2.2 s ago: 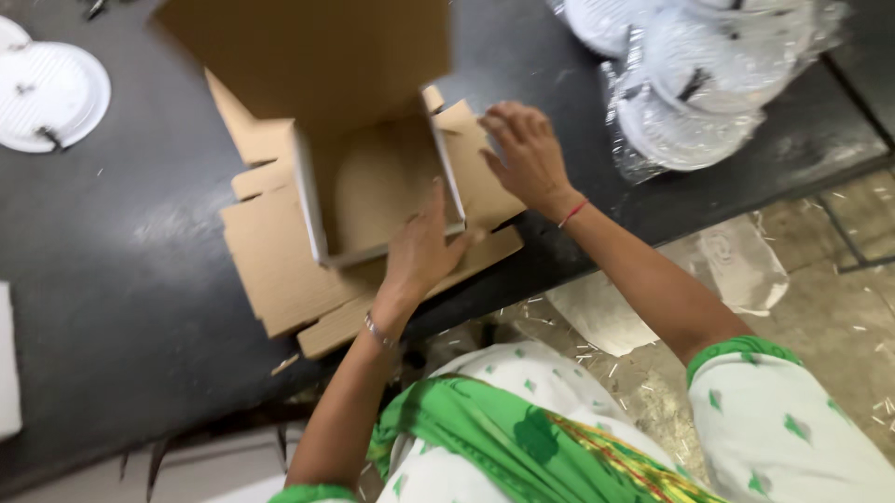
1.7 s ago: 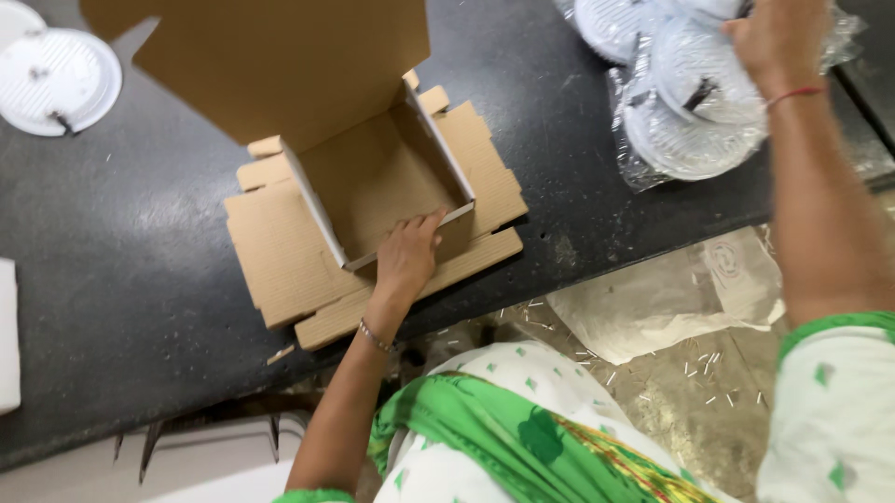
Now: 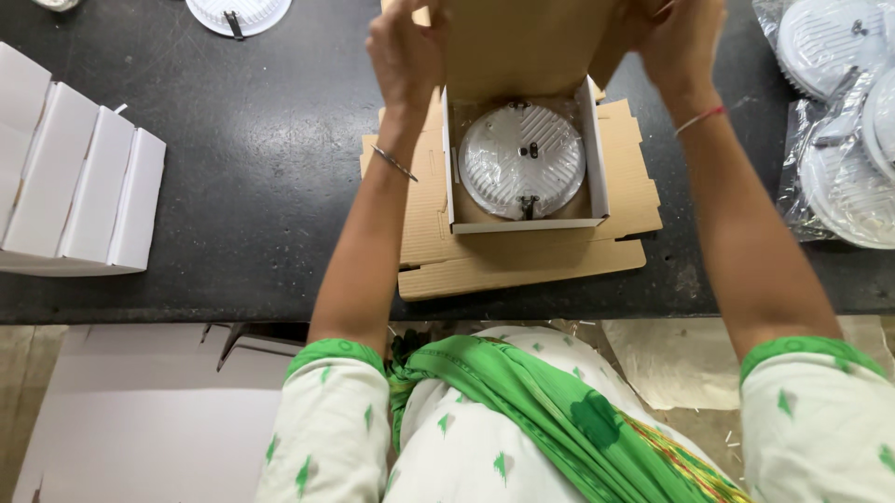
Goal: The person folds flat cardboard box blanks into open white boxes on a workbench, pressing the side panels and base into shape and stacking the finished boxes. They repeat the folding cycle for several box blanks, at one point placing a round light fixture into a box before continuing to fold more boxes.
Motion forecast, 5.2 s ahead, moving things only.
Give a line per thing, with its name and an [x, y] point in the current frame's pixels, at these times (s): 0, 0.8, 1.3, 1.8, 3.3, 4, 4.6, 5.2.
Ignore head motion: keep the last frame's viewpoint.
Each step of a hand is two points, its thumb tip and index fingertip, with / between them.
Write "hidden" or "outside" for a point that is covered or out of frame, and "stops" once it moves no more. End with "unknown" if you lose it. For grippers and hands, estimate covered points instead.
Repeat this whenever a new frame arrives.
white cardboard box: [523, 147] [522, 159] [531, 127] [525, 86] [528, 93] [527, 92] [523, 102] [533, 172]
left hand: [447, 2]/outside [463, 254]/[459, 193] [442, 146]/[397, 75] [422, 57]/[415, 48] [439, 121]/[429, 76] [442, 138]/[416, 63] [392, 168]/[415, 70] [401, 283]/[428, 237]
right hand: [618, 11]/[623, 5] [595, 245]/[593, 177] [645, 122]/[647, 83] [661, 35]/[667, 23] [617, 105]/[638, 69] [637, 139]/[631, 138] [585, 166]/[584, 165] [636, 131]/[579, 149]

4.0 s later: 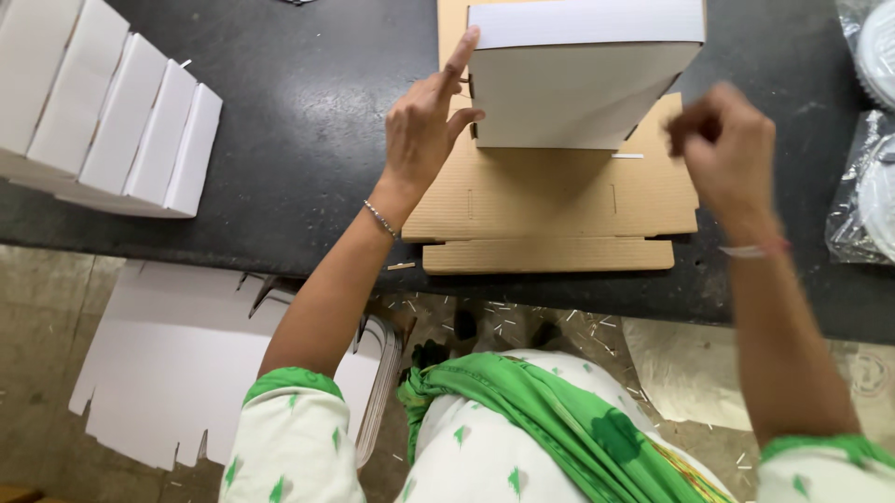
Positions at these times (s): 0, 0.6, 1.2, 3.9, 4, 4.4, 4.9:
white cardboard box: [573, 77] [569, 87] [570, 161] hidden hidden hidden hidden
cardboard box blank: [545, 182] [545, 182] [545, 182] [545, 182] [545, 182] [545, 182] [533, 160]
left hand: [482, 117]/[465, 39] [429, 142]/[463, 46] [425, 255]/[457, 213] [324, 315]/[316, 303] [319, 316]/[313, 305] [354, 291]/[352, 278] [416, 222]/[397, 199]
right hand: [683, 137]/[677, 135] [625, 161]/[625, 159] [684, 128]/[621, 142] unknown

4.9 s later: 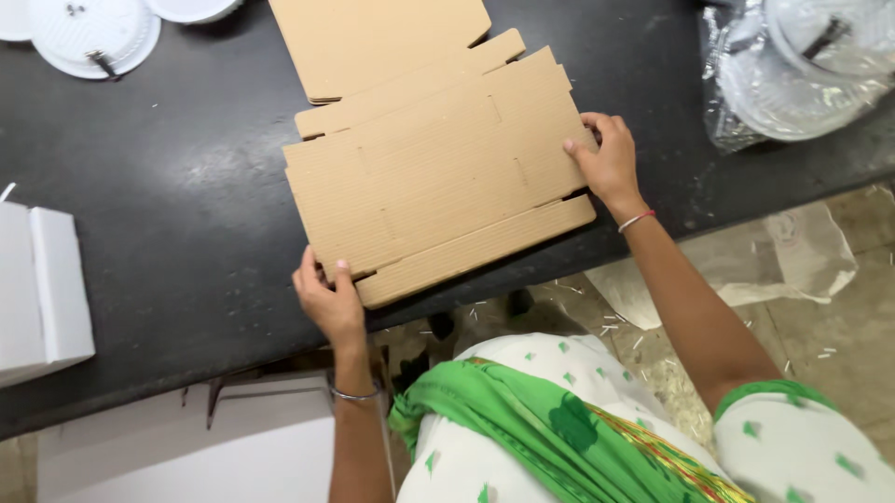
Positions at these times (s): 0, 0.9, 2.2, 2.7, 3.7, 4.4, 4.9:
cardboard box blank: [431, 161] [520, 157] [508, 143] [504, 130] [508, 148] [515, 147] [509, 135]
left hand: [344, 260]/[315, 244] [409, 241]/[403, 223] [430, 108]/[409, 111] [456, 123]/[444, 97] [330, 165]/[345, 157] [495, 260]/[491, 225] [385, 155]/[390, 127]
right hand: [571, 144]/[590, 116] [676, 157]/[658, 150] [565, 70]/[568, 66] [548, 102]/[554, 72] [677, 89]/[640, 107] [562, 271]/[558, 248] [551, 216]/[542, 213]

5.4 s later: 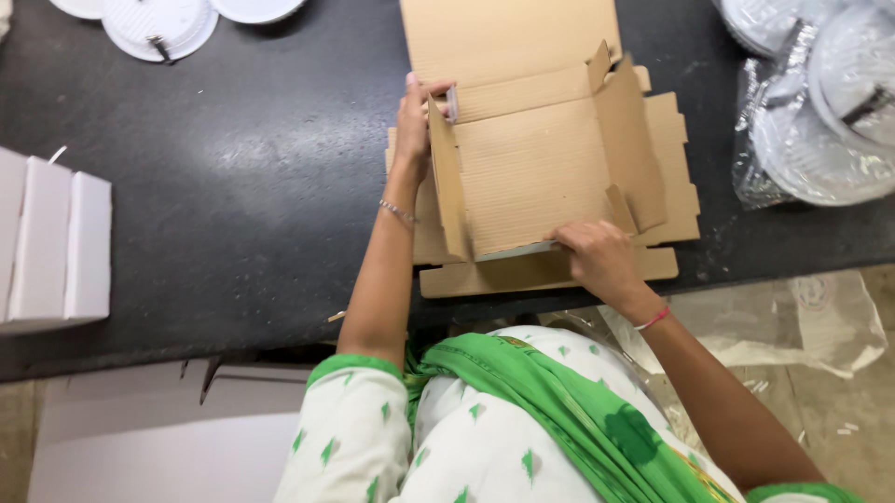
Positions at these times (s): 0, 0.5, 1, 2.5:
cardboard box blank: [531, 154] [535, 162] [547, 166] [551, 152]
left hand: [409, 74]/[451, 83] [446, 107]/[437, 99] [485, 134]/[443, 114] [533, 224]/[518, 214]
right hand: [568, 245]/[552, 240] [566, 255]/[542, 238] [547, 267]/[530, 258] [552, 235]/[562, 223]

